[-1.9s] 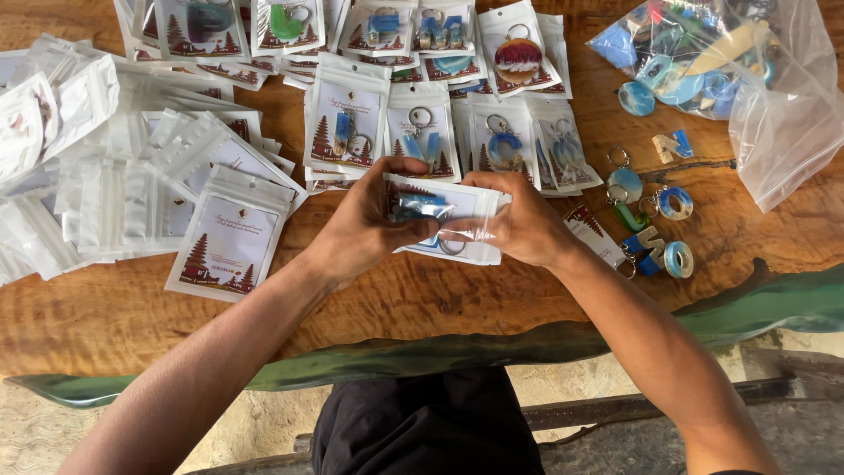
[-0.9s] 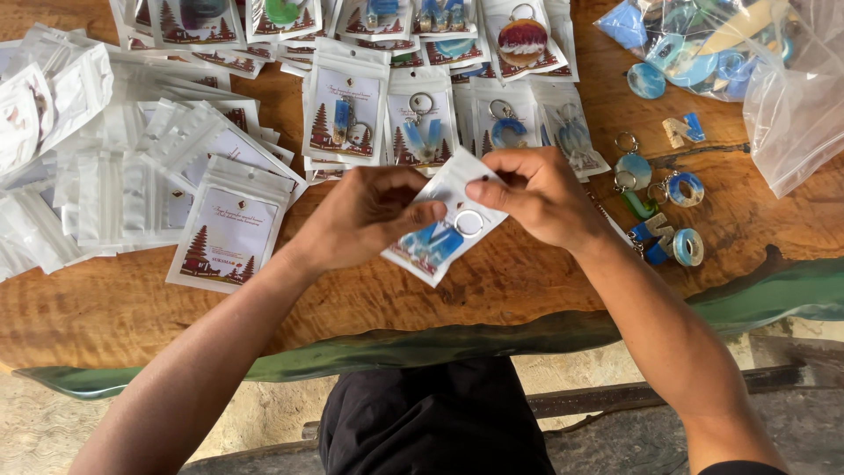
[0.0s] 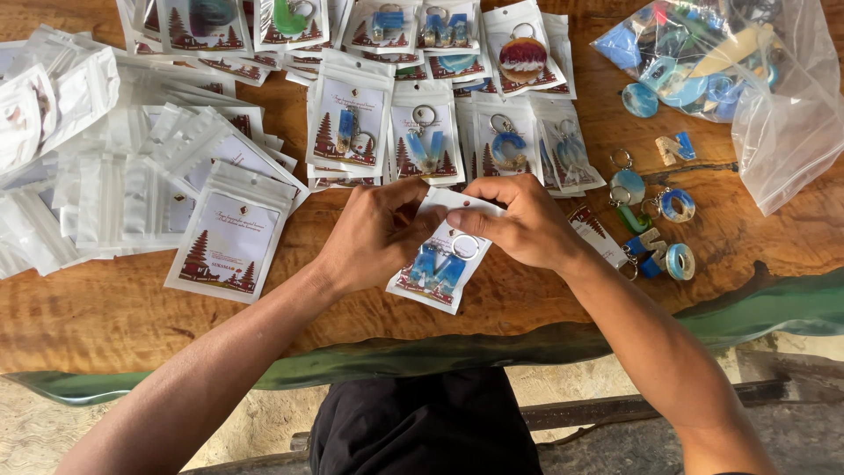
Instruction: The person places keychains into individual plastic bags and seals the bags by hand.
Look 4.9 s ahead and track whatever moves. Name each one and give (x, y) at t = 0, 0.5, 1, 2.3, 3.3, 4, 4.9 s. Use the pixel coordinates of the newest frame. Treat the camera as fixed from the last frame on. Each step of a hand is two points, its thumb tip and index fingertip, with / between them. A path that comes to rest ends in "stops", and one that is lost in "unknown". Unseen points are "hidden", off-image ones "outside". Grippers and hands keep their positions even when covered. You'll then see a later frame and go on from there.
white zip pouch with blue letter M keychain: (443, 253) (442, 251) (446, 250) (436, 240) (466, 163) (638, 51) (685, 48)
large clear plastic bag of keychains: (735, 77) (735, 77) (735, 77) (735, 77) (735, 77) (771, 89) (801, 74)
left hand: (436, 212)/(418, 225) (431, 210)/(415, 221) (430, 207)/(414, 220) (421, 193)/(399, 216) (320, 187)/(270, 65) (288, 205)/(266, 132) (290, 204)/(268, 131)
right hand: (450, 215)/(458, 223) (444, 219)/(451, 213) (452, 209)/(453, 210) (449, 207)/(453, 215) (498, 176)/(495, 164) (635, 55)/(642, 53) (688, 57)/(689, 43)

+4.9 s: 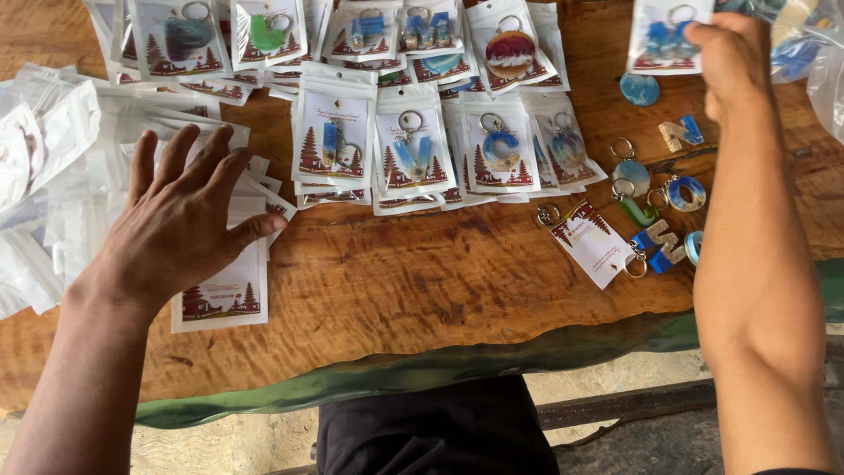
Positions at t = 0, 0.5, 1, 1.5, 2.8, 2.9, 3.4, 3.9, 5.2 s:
white zip pouch with blue letter M keychain: (669, 29) (590, 58) stops
white zip pouch with printed card: (224, 280) (224, 280) (220, 266) (219, 301) (391, 95) (430, 57) (391, 115) (401, 140) (427, 140)
large clear plastic bag of keychains: (802, 46) (742, 45) stops
left hand: (276, 220)/(250, 148) (244, 226)/(219, 162) (243, 208)/(233, 190) (248, 266)/(238, 218) (279, 115)/(277, 123) (335, 119)/(330, 122) (398, 202)/(400, 213) (441, 233)/(413, 208) (426, 230)/(420, 212)
right hand: (685, 34)/(686, 20) (596, 55)/(612, 41) (608, 67)/(619, 58) (640, 75)/(651, 61) (592, 93)/(580, 107) (497, 162)/(511, 148) (399, 211)/(420, 164) (443, 203)/(426, 194) (459, 194)/(440, 202)

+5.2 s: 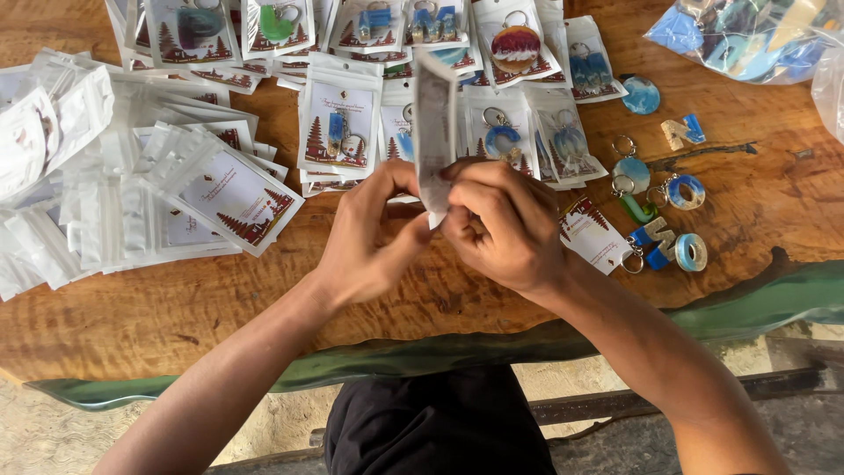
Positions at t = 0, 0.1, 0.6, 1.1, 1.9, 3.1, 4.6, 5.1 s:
white zip pouch with printed card: (434, 135) (427, 134) (408, 152) (406, 159) (408, 161) (399, 159) (391, 167) (398, 169)
round blue and cream keychain: (630, 175) (630, 175) (630, 175) (630, 175) (630, 175) (632, 94) (446, 182) (440, 182)
left hand: (431, 222)/(425, 205) (418, 212)/(431, 165) (428, 214)/(442, 165) (424, 212)/(440, 159) (414, 197)/(438, 158) (407, 198)/(428, 147) (424, 216)/(428, 163) (430, 218)/(447, 182)
right hand: (464, 187)/(445, 195) (460, 187)/(438, 187) (431, 208)/(434, 181) (463, 183)/(448, 194) (622, 150)/(663, 145) (647, 105)/(639, 54) (471, 204)/(455, 189) (462, 196)/(435, 185)

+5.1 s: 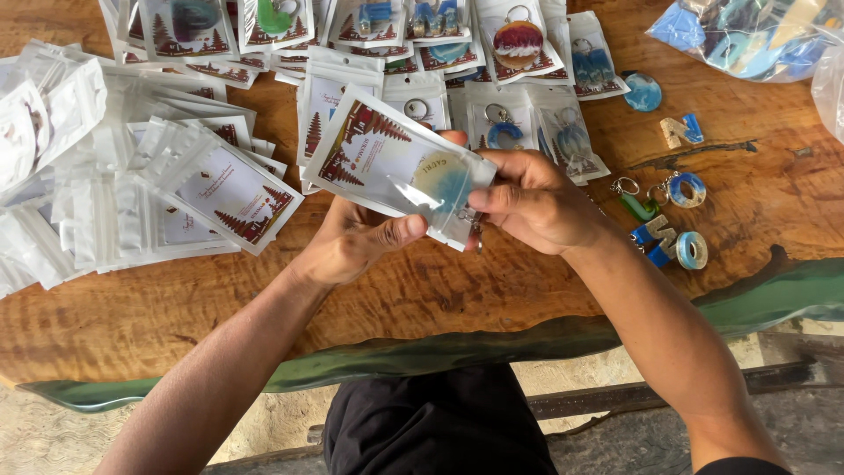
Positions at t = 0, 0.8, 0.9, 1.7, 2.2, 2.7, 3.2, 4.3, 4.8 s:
white zip pouch with printed card: (400, 168) (408, 172) (407, 172) (414, 175) (433, 170) (442, 184) (430, 144) (439, 195) (422, 183)
round blue and cream keychain: (440, 181) (414, 178) (413, 176) (419, 176) (420, 167) (415, 180) (399, 155) (421, 224) (413, 212)
left hand: (432, 218)/(449, 181) (440, 223)/(454, 206) (434, 221)/(449, 208) (441, 218)/(450, 200) (366, 158)/(418, 117) (397, 167)/(411, 179) (385, 145)/(392, 149) (461, 237)/(418, 167) (449, 219)/(405, 163)
right hand: (464, 195)/(436, 184) (443, 192)/(446, 202) (446, 185)/(448, 199) (449, 197)/(455, 170) (458, 189)/(451, 172) (441, 194)/(455, 184) (507, 120)/(488, 152) (445, 184)/(453, 176) (449, 181)/(453, 176)

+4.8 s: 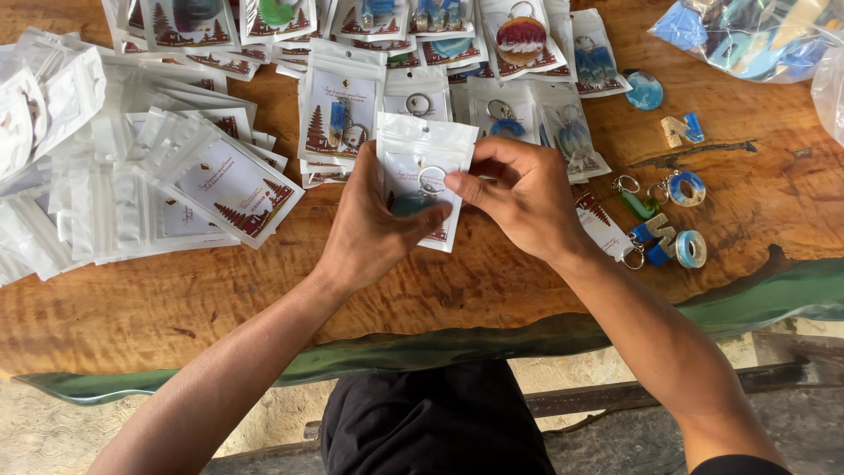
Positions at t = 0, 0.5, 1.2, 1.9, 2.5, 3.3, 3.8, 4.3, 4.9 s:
white zip pouch with printed card: (423, 178) (420, 177) (447, 228) (435, 219) (602, 66) (616, 130) stops
round blue and cream keychain: (414, 207) (409, 207) (440, 250) (426, 244) (595, 98) (620, 150) stops
round blue resin disc: (644, 90) (644, 90) (644, 90) (644, 90) (644, 90) (644, 90) (674, 109) (680, 121) (680, 121)
left hand: (450, 214)/(407, 157) (444, 204)/(414, 159) (432, 195)/(426, 208) (423, 185)/(405, 202) (362, 127)/(384, 137) (374, 134)/(396, 148) (233, 126)/(191, 80) (224, 169)/(187, 113) (211, 123)/(208, 98)
right hand: (451, 176)/(455, 171) (450, 173)/(454, 168) (445, 198)/(451, 210) (447, 190)/(453, 198) (616, 92)/(621, 62) (686, 114)/(663, 87) (666, 129)/(676, 114) (694, 60)/(707, 54) (656, 55)/(656, 52)

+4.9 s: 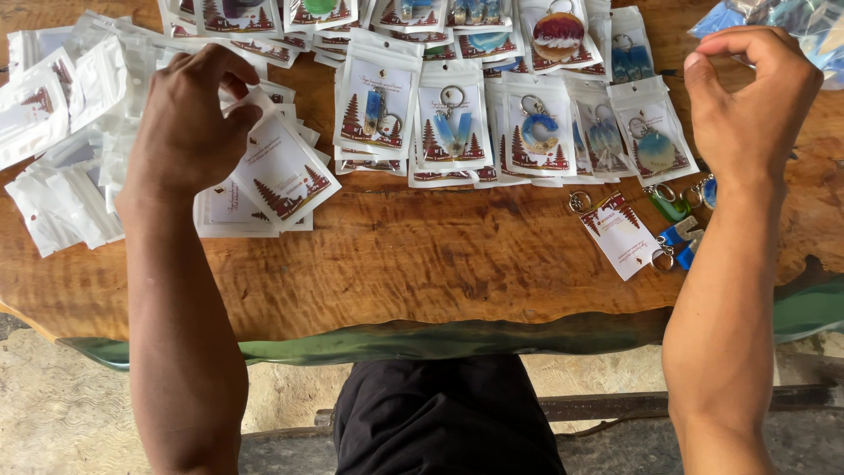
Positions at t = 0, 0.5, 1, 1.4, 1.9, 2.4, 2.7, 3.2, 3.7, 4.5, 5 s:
white zip pouch with printed card: (277, 161) (259, 47) (493, 118) (469, 123) (452, 124) (449, 131) (456, 123) (437, 132) (435, 128) (441, 123) (471, 132)
left hand: (252, 108)/(252, 84) (156, 21)/(121, 8) (439, 150)/(416, 138) (452, 161)/(426, 178) (459, 179)/(430, 180) (469, 184)/(439, 182) (459, 182)/(431, 183) (454, 177)/(464, 132) (457, 169)/(462, 133) (453, 186)/(460, 140) (471, 196)/(478, 155)
right hand: (699, 56)/(699, 53) (680, 44)/(676, 47) (463, 184)/(509, 120) (449, 193)/(487, 137) (468, 180)/(460, 174) (488, 173)/(472, 165) (492, 166)/(478, 162) (491, 180)/(481, 181) (474, 185)/(469, 170) (469, 200)/(474, 190) (490, 166)/(482, 161)

